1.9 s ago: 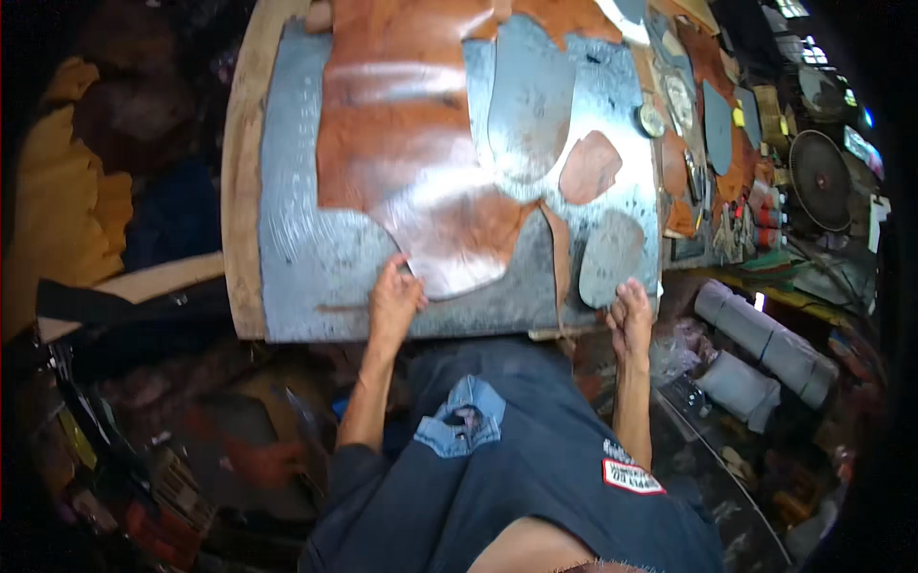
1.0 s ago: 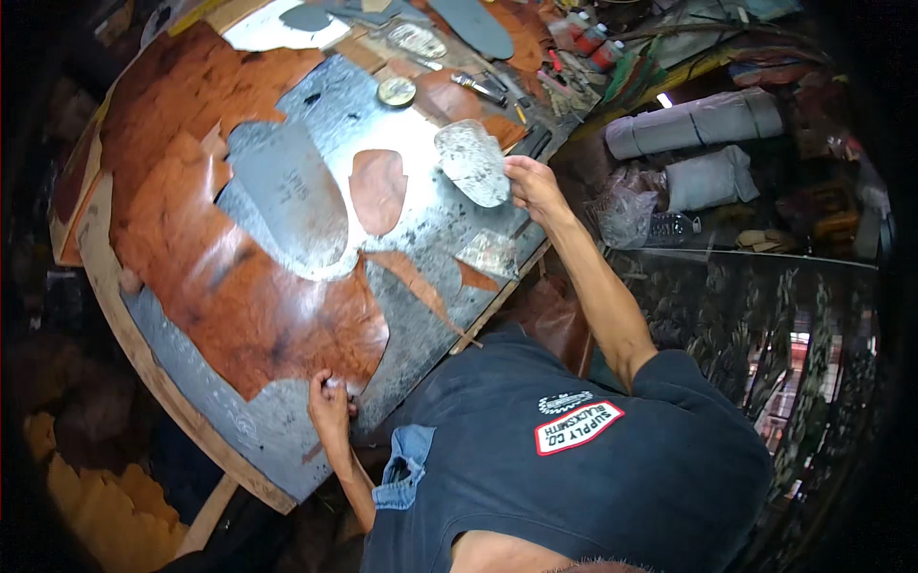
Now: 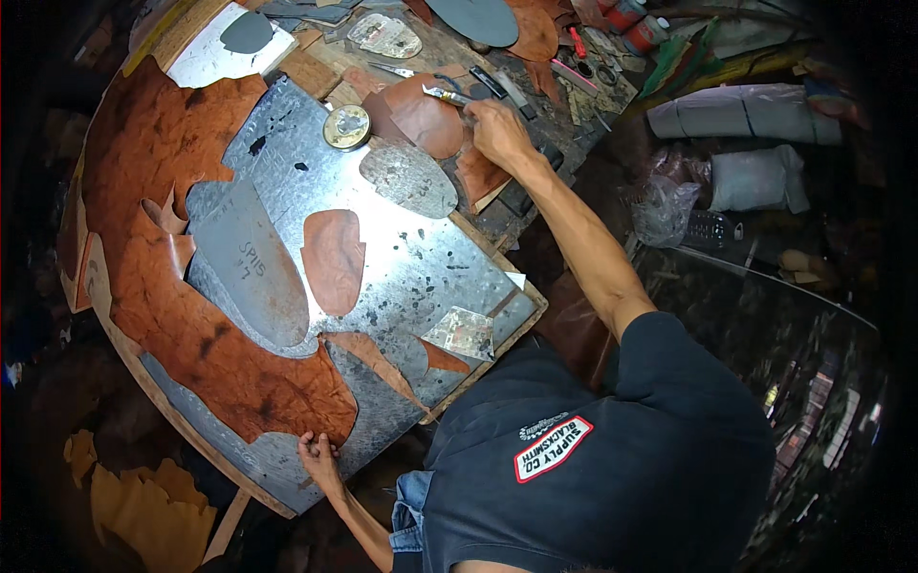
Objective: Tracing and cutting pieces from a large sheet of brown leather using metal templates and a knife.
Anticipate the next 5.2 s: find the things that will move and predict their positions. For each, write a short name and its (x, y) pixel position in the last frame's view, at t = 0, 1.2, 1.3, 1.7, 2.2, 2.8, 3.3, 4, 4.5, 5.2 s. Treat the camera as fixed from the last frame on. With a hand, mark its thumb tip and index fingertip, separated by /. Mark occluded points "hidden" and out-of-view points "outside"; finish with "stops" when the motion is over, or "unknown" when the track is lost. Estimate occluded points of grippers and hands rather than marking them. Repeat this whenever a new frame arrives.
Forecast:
metal-handled knife: (448, 96) (462, 58) (480, 44) (458, 218) (453, 232) (449, 240) (450, 241) (471, 253) (366, 365) (410, 284)
small rounded leather piece: (333, 261) (333, 261) (333, 261) (347, 240) (343, 255) (275, 142) (311, 92) stops
small rounded leather piece: (427, 117) (434, 101) (440, 83) (428, 270) (425, 273) (421, 274) (420, 276) (411, 275) (329, 394) (379, 330)
left hand: (320, 434)/(312, 432) (314, 406)/(303, 406) (316, 348)/(304, 342) (334, 244)/(309, 232) (323, 246)/(304, 239) (249, 141)/(255, 132) (282, 98)/(279, 85) (320, 385)/(278, 378) (362, 415)/(315, 407) (363, 422)/(335, 410)
right hand: (478, 121)/(470, 112) (448, 69)/(457, 56) (462, 56)/(472, 46) (447, 226)/(449, 226) (445, 240)/(451, 229) (444, 246)/(448, 236) (446, 248)/(449, 237) (441, 231)/(443, 221) (349, 351)/(346, 345) (406, 282)/(403, 274)

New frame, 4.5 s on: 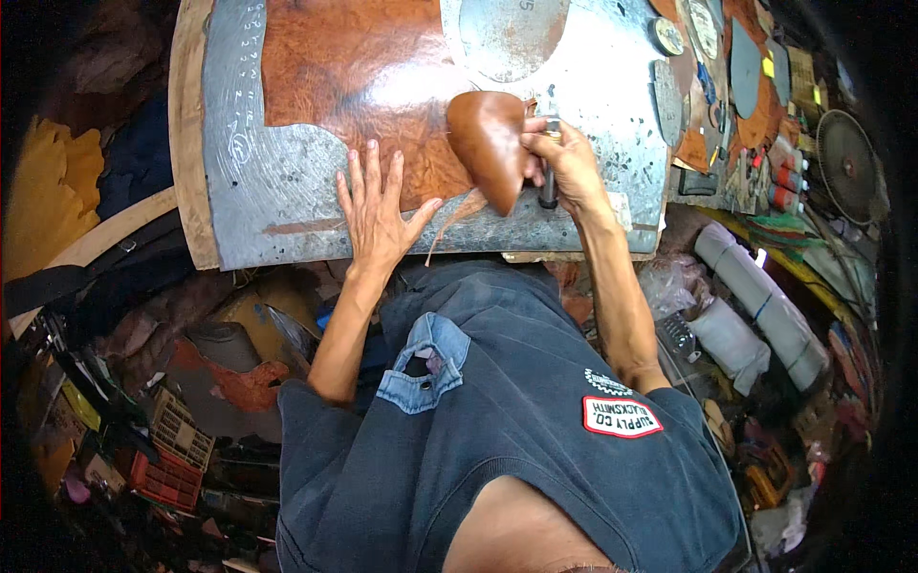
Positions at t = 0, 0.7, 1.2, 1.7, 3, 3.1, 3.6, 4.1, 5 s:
large brown leather hide: (359, 72) (359, 72) (359, 72) (359, 72) (369, 49) (371, 34) (371, 1) outside outside
small speckled metal template: (667, 100) (667, 100) (667, 100) (667, 100) (591, 148) (612, 128) (613, 116) (590, 59) hidden
metal-handled knife: (549, 160) (619, 151) (630, 207) (663, 112) (592, 217) (605, 196) (617, 172) (561, 87) (495, 44)
small rounded leather piece: (489, 146) (566, 150) (640, 131) stops
left hand: (436, 202)/(399, 152) (425, 210)/(414, 173) (483, 183)/(470, 135) (491, 178)/(477, 131) (269, 81)/(260, 68) (263, 80)/(258, 69) (287, 101)/(279, 71) (285, 68)/(274, 53) (107, 207)/(117, 146)
right hand: (527, 136)/(523, 129) (605, 144)/(600, 137) (620, 199)/(632, 186) (645, 104)/(666, 110) (608, 182)/(616, 175) (628, 160)/(636, 155) (634, 144)/(635, 137) (542, 80)/(575, 70) (496, 52)/(515, 52)

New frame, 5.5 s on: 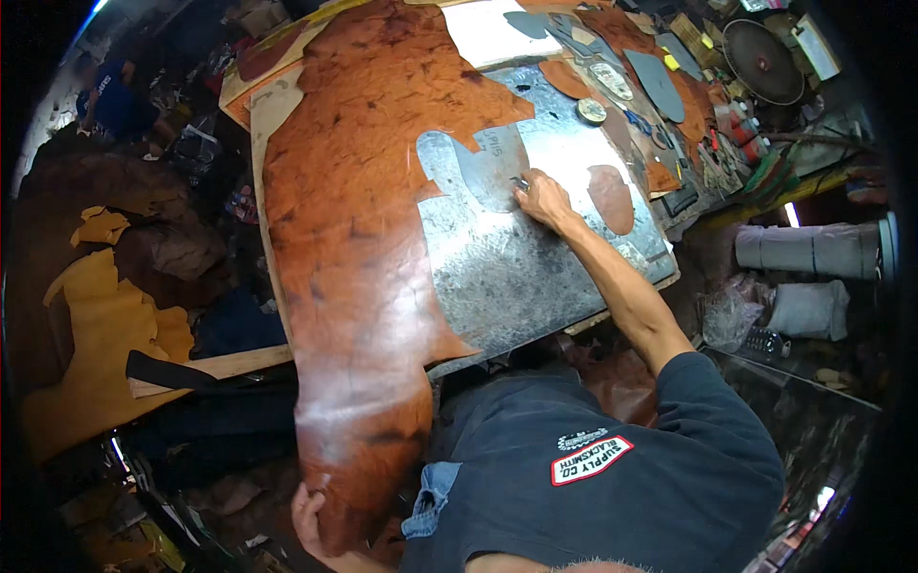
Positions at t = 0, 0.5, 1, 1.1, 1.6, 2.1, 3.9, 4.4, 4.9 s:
large brown leather hide: (351, 215) (380, 246) (382, 245) (382, 249) (380, 188) stops
long metal template marked SP115: (495, 165) (495, 165) (495, 165) (495, 165) (495, 165) (499, 121) (456, 214) (464, 203) (387, 219)
metal-handled knife: (519, 182) (548, 190) (555, 194) (573, 197) (565, 171) (531, 160) (698, 167) (715, 134) hidden
long rounded leather piece: (690, 118) (690, 118) (690, 118) (690, 118) (690, 118) (690, 118) (690, 118) (691, 117) (720, 97)
left hand: (321, 499)/(319, 475) (415, 538)/(405, 536) (398, 351)/(390, 338) (417, 318)/(406, 301) (501, 250)/(482, 216) (483, 191)/(459, 162) (391, 246)/(388, 243) (385, 250)/(380, 249) (318, 258)/(321, 256)
right hand: (517, 189)/(522, 178) (540, 192)/(543, 178) (547, 201)/(554, 185) (563, 201)/(572, 186) (554, 172)/(561, 162) (520, 127)/(517, 128) (693, 141)/(693, 143) (703, 125)/(702, 129) (750, 79)/(743, 66)

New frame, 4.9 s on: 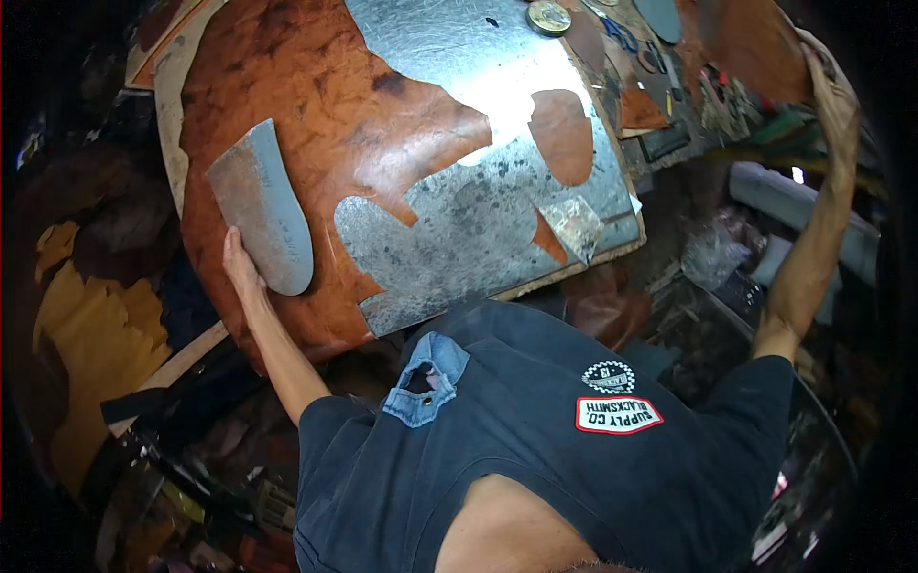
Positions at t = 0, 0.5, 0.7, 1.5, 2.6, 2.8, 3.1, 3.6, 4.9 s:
large brown leather hide: (330, 136) (318, 144) (338, 133) (260, 131) (211, 230) stops
long metal template marked SP115: (262, 208) (170, 252) (170, 252) (170, 252) (207, 217) (188, 242) (195, 246) (250, 257) (257, 293)
metal-handled knife: hidden hidden hidden (600, 385) (517, 305) (508, 262) (521, 222) (541, 153) (422, 279)
long rounded leather piece: (757, 50) (563, 206) (545, 245) (507, 292) (435, 202) (405, 203) (416, 208) stops
left hand: (233, 226)/(240, 218) (215, 165)/(203, 175) (239, 119)/(226, 128) (142, 151)/(137, 162) (228, 136)/(204, 138) (206, 153)/(186, 156) (258, 154)/(214, 159) (302, 232)/(248, 227) (240, 200)/(224, 185)

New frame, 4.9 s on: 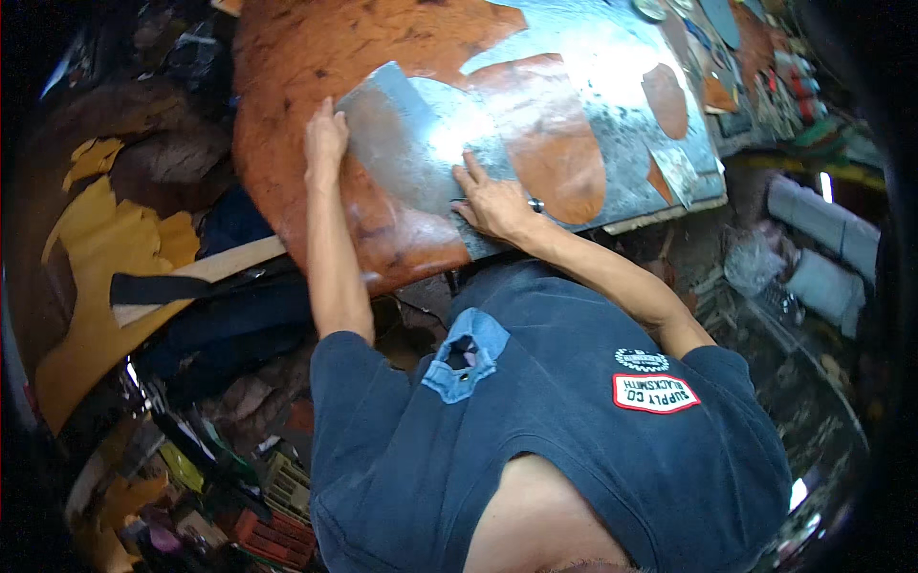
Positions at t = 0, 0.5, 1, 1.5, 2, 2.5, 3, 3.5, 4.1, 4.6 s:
long metal template marked SP115: (404, 143) (417, 139) (549, 145) (535, 142) (527, 147) (542, 140) (546, 141) (555, 139) stops
metal-handled knife: (534, 205) (576, 196) (615, 188) (605, 183) (593, 171) (622, 151) (620, 216) (625, 213) stops
left hand: (333, 116)/(317, 100) (346, 75)/(357, 70) (473, 108)/(468, 77) (482, 110)/(466, 74) (478, 111)/(466, 87) (487, 108)/(474, 83) (493, 112)/(478, 84) stops
right hand: (456, 209)/(456, 170) (504, 188)/(507, 147) (597, 185)/(612, 159) (586, 182)/(596, 156) (583, 165)/(597, 143) (595, 133)/(598, 138) (600, 214)/(619, 176) stops

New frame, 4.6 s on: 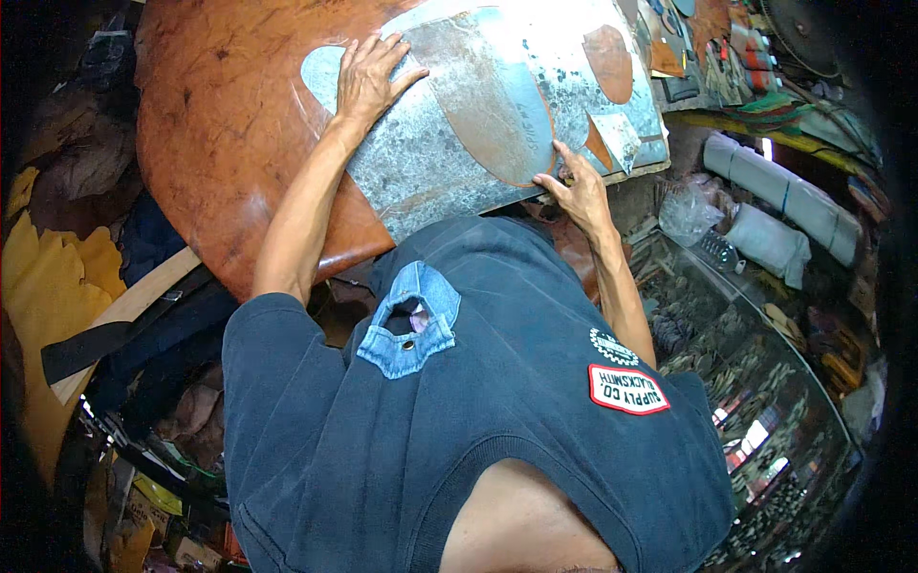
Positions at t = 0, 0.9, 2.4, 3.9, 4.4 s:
long metal template marked SP115: (485, 95) (484, 97) (509, 101) (509, 114) (509, 117)
metal-handled knife: (565, 175) (562, 181) (462, 132) (508, 182) (531, 188)
left hand: (423, 73)/(406, 45) (432, 89)/(406, 51) (455, 114)/(453, 46) (487, 164)/(489, 81) (484, 166)/(488, 83)
right hand: (537, 180)/(557, 142) (537, 185)/(558, 142) (469, 154)/(466, 132) (527, 198)/(518, 182) (550, 198)/(536, 184)

